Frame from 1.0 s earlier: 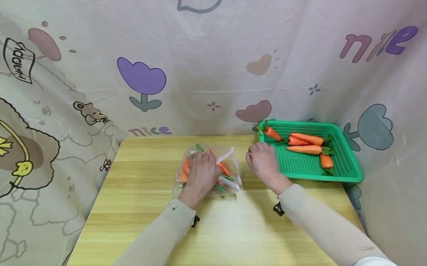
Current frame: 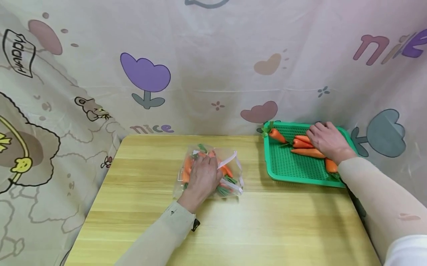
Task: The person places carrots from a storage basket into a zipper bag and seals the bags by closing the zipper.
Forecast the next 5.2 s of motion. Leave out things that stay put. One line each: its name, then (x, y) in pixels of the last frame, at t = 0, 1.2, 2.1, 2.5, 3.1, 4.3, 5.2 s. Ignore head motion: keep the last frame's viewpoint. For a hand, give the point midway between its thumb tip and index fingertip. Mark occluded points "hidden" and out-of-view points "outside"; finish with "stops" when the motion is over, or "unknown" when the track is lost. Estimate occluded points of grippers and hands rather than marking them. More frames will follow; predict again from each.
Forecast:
orange carrot with green leaves: (305, 138) (307, 135) (304, 133) (302, 133) (293, 136) (262, 169) (231, 169)
left hand: (211, 171) (211, 173) (210, 173) (210, 172) (210, 170) (213, 167) (215, 164)
right hand: (314, 137) (320, 142) (318, 141) (312, 140) (303, 142) (267, 166) (224, 169)

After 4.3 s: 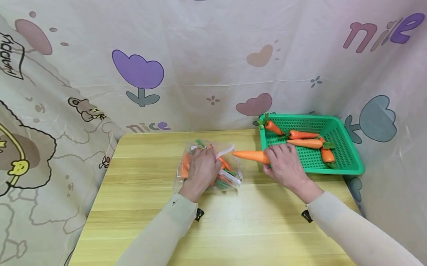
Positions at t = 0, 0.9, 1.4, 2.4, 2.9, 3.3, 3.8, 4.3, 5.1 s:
orange carrot with green leaves: (256, 156) (226, 160) hidden hidden hidden hidden hidden hidden hidden
right hand: (263, 158) (222, 163) (216, 162) (234, 155) (274, 141) (299, 140) (311, 140) (312, 143) (314, 143)

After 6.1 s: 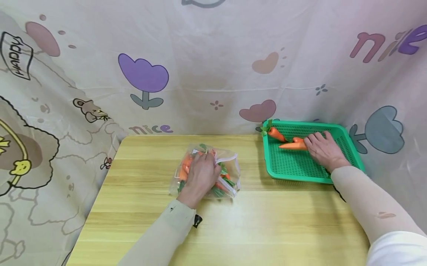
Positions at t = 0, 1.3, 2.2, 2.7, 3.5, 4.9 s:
long orange carrot with green leaves: (298, 146) (278, 149) (235, 169) (227, 168) hidden hidden
left hand: (210, 168) (209, 167) (214, 166) (216, 162) (215, 162) (211, 168)
right hand: (310, 146) (290, 144) (239, 167) (225, 165) (219, 170) (298, 137)

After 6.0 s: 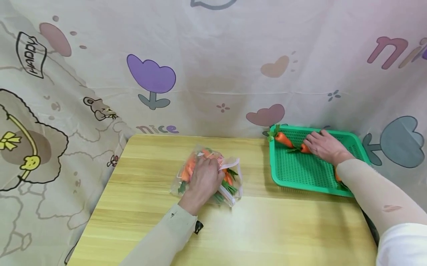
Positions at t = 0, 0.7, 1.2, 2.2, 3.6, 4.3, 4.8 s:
orange carrot with green leaves: (306, 149) (305, 150) (303, 152) (301, 156) (306, 145) (303, 142) (290, 146)
right hand: (309, 145) (305, 151) (297, 155) (308, 155) (318, 146) (314, 145) (300, 146)

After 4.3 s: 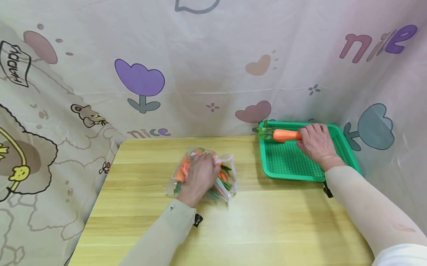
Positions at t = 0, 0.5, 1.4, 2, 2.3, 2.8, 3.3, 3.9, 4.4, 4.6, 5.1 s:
orange carrot with green leaves: (290, 135) (277, 139) (236, 168) hidden hidden hidden hidden hidden hidden hidden hidden
left hand: (209, 169) (210, 166) (214, 164) (215, 160) (214, 160) (213, 160) (208, 160) (207, 161) (207, 164) (206, 165) (204, 167)
right hand: (300, 137) (287, 139) (242, 170) (217, 169) (218, 166) (213, 167) (222, 169) (272, 137) stops

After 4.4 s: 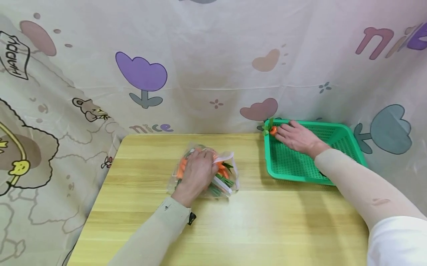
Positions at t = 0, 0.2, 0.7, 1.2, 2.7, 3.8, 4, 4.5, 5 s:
orange carrot with green leaves: (275, 131) (273, 131) (273, 129) (282, 126) (294, 134) (274, 142) (266, 149) (250, 162) (231, 169)
right hand: (279, 137) (277, 140) (277, 138) (283, 133) (305, 134) (284, 143) (275, 146) (261, 162) (239, 170)

